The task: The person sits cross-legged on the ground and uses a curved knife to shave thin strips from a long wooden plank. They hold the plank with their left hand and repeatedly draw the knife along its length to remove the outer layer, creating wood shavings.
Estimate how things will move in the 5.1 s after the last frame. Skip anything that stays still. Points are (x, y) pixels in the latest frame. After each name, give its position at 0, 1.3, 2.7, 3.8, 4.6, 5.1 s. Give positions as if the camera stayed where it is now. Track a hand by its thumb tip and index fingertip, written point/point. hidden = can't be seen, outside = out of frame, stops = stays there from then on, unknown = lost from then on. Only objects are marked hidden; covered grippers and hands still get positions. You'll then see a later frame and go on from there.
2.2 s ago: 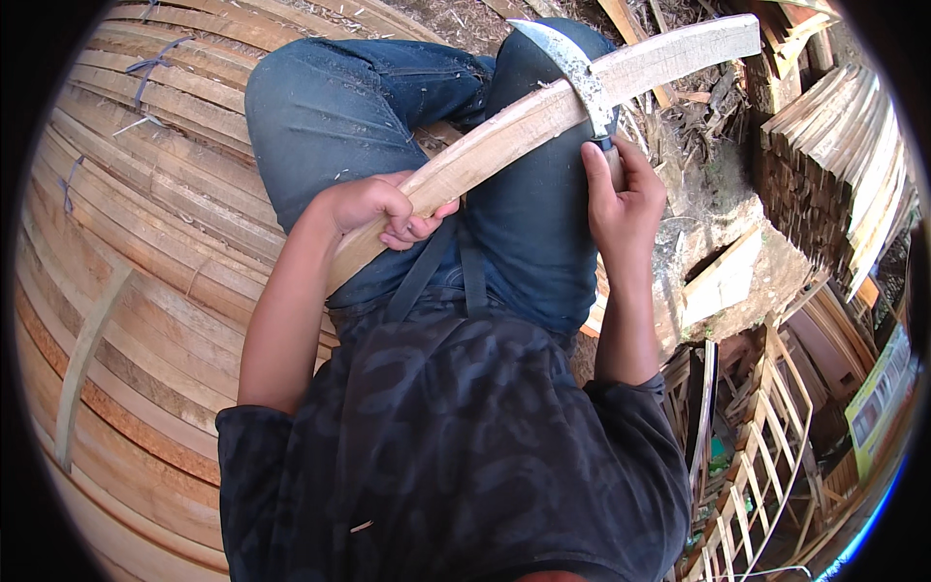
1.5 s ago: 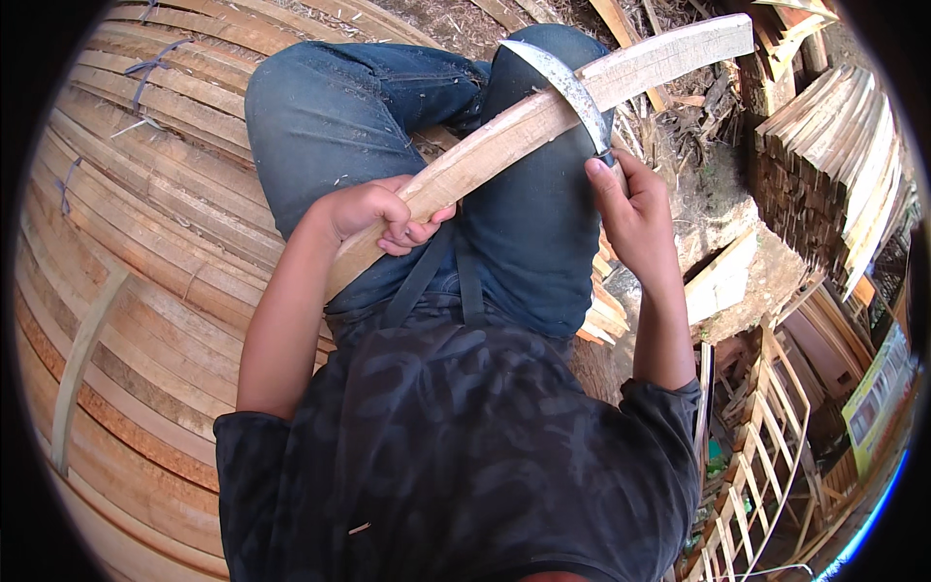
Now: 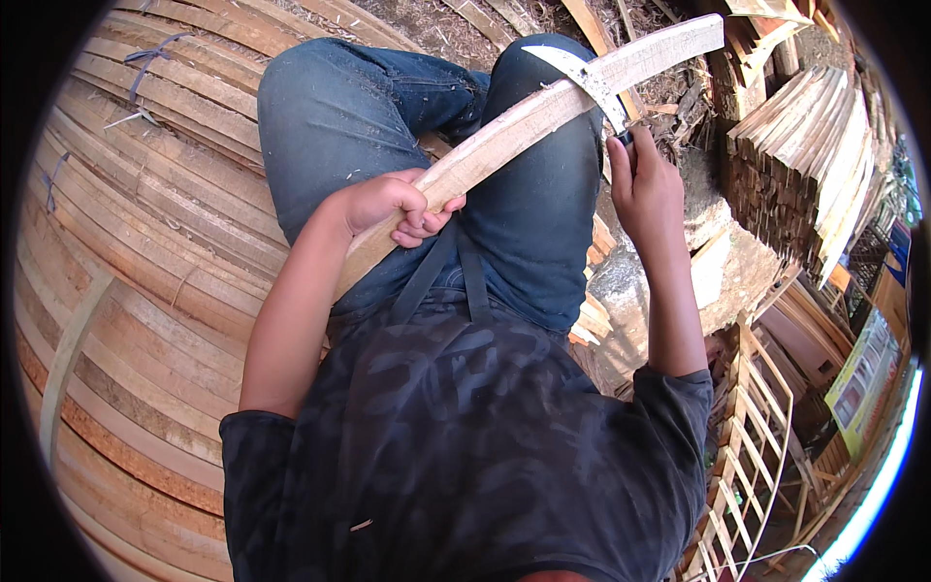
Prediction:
curved knife: (601, 92) (579, 103) (606, 92) (615, 90) (611, 89) (679, 94)
right hand: (610, 143)/(627, 148) (580, 156)/(573, 176) (611, 148)/(612, 166) (626, 143)/(610, 158) (615, 141)/(617, 166) (650, 143)/(650, 163)

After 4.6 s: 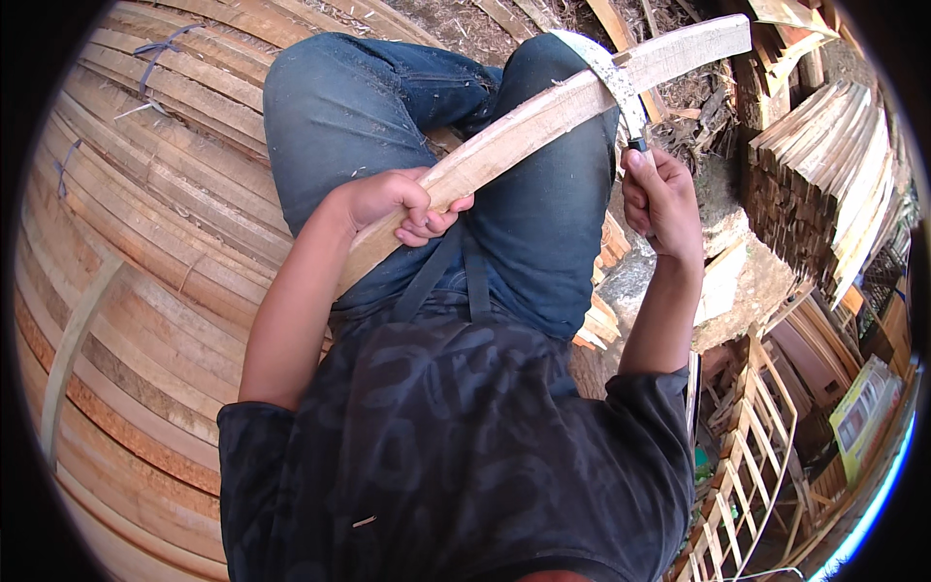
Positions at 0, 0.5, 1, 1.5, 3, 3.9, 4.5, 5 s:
long pale wooden plank: (515, 135) (518, 133) (519, 133) (522, 128) (525, 125) (528, 123) (513, 95) (520, 85)
curved knife: (626, 93) (697, 102) (633, 93) (589, 112) (595, 100) (588, 103) (571, 98) (749, 135)
left hand: (415, 222)/(455, 208) (416, 222)/(456, 209) (416, 221)/(456, 209) (411, 222)/(448, 207) (410, 222)/(446, 207) (423, 227)/(448, 208) (420, 180)/(408, 173) (413, 180)/(406, 173)
right hand: (627, 148)/(628, 175) (664, 152)/(663, 173) (626, 152)/(632, 170) (601, 163)/(613, 191) (606, 150)/(622, 128) (584, 152)/(604, 146) (573, 136)/(597, 154) (723, 152)/(716, 169)

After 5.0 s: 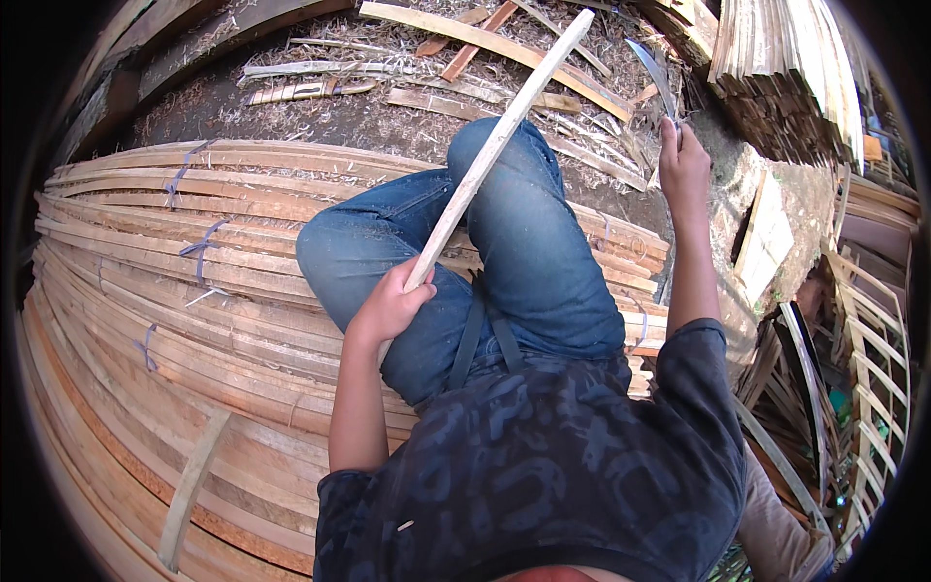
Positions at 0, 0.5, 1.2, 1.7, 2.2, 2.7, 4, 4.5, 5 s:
long pale wooden plank: (471, 180) (465, 173) (467, 186) (468, 183) (462, 183) (461, 183) stops
curved knife: (663, 90) (517, 141) (522, 136) (683, 85) (495, 146) (528, 123) (497, 126) (513, 121) (531, 92)
right hand: (652, 123)/(661, 140) (534, 159)/(567, 157) (539, 156)/(571, 156) (674, 113)/(681, 137) (531, 164)/(540, 165) (562, 132)/(571, 124) (514, 141)/(526, 146) (524, 136)/(540, 140) (554, 136)/(552, 122)

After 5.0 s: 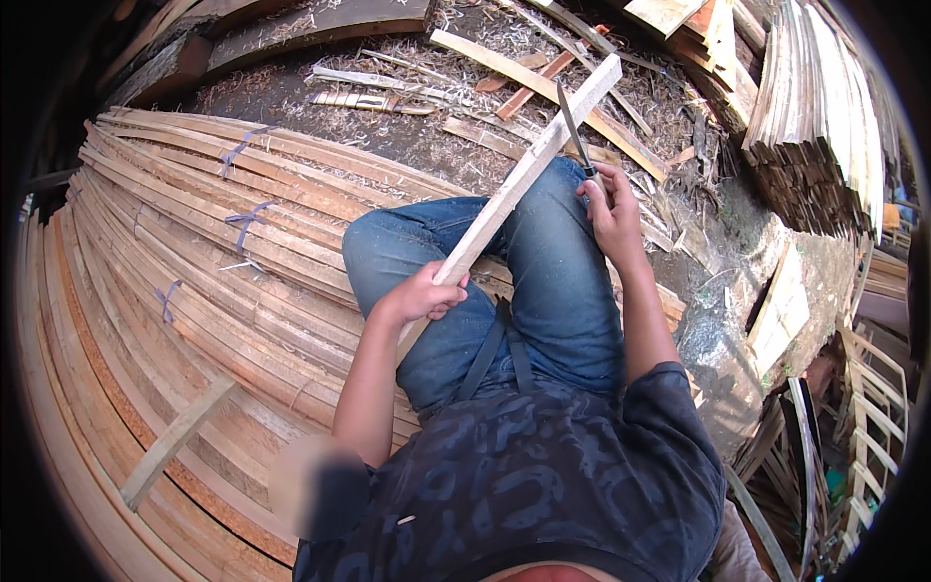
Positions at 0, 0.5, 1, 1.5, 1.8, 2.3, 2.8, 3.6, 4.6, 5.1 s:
long pale wooden plank: (500, 205) (500, 206) (499, 207) (500, 207) (501, 206) (502, 207) (500, 210) (511, 229) (503, 223) (508, 221)
curved knife: (576, 140) (558, 175) (545, 164) (541, 171) (517, 209) (522, 207) (498, 247) (577, 187) (566, 186) (616, 180)
right hand: (590, 181)/(590, 169) (589, 199)/(574, 201) (579, 187)/(564, 179) (575, 195)/(565, 189) (552, 230)/(547, 224) (552, 235)/(548, 225) (533, 273)/(533, 253) (592, 225)/(596, 209) (605, 196)/(618, 195) (626, 209)/(634, 208)

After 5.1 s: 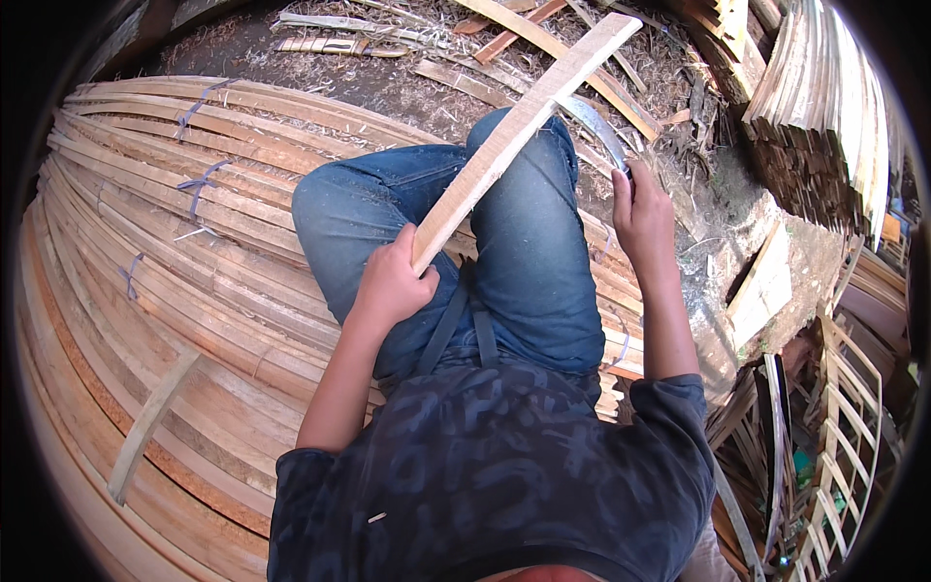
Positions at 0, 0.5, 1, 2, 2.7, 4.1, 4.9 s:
long pale wooden plank: (477, 175) (476, 183) (474, 188) (464, 191) stops
curved knife: (607, 138) (571, 132) (723, 116) (696, 111) (594, 106) (578, 115) (613, 123)
left hand: (432, 265)/(417, 239) (434, 262)/(413, 245) (434, 261)/(414, 244) (435, 263)/(411, 246) (434, 259)/(413, 244) (423, 268)/(418, 219) (431, 261)/(413, 238)
right hand: (616, 173)/(624, 173) (590, 170)/(611, 171) (725, 145)/(727, 156) (699, 138)/(712, 155) (612, 137)/(634, 143) (592, 138)/(617, 141) (612, 151)/(623, 163)

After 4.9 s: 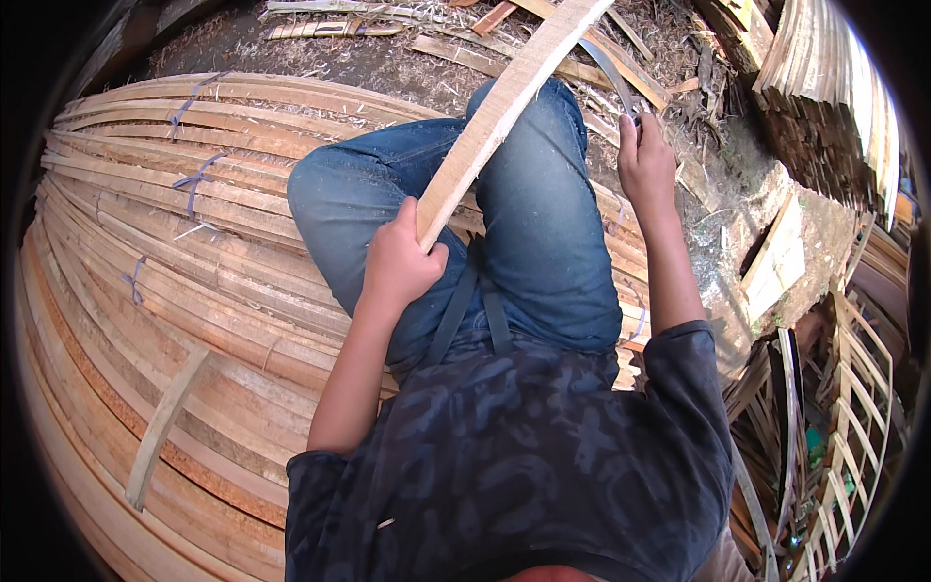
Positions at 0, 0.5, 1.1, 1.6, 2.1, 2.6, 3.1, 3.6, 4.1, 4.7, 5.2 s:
long pale wooden plank: (465, 159) (471, 160) (472, 168) (477, 169) (473, 172) (477, 170) (470, 173) (474, 171) (474, 168) (482, 169) (492, 164)
curved knife: (621, 89) (618, 109) (544, 127) (660, 93) (546, 118) (700, 106) (534, 122) (652, 109) (592, 47) (558, 117) (758, 92)
left hand: (436, 241)/(416, 218) (459, 228)/(419, 227) (461, 238)/(426, 224) (463, 238)/(432, 223) (463, 236)/(435, 228) (463, 238)/(438, 224) (461, 238)/(435, 222) (466, 236)/(439, 222) (461, 237)/(432, 221) (460, 240)/(435, 239) (462, 237)/(440, 233)
right hand: (622, 118)/(633, 130) (616, 146)/(611, 144) (565, 160)/(577, 150) (663, 135)/(664, 137) (566, 150)/(581, 142) (698, 144)/(697, 149) (560, 149)/(578, 144) (651, 146)/(655, 148) (612, 85)/(624, 86) (585, 151)/(598, 145) (750, 114)/(748, 115)

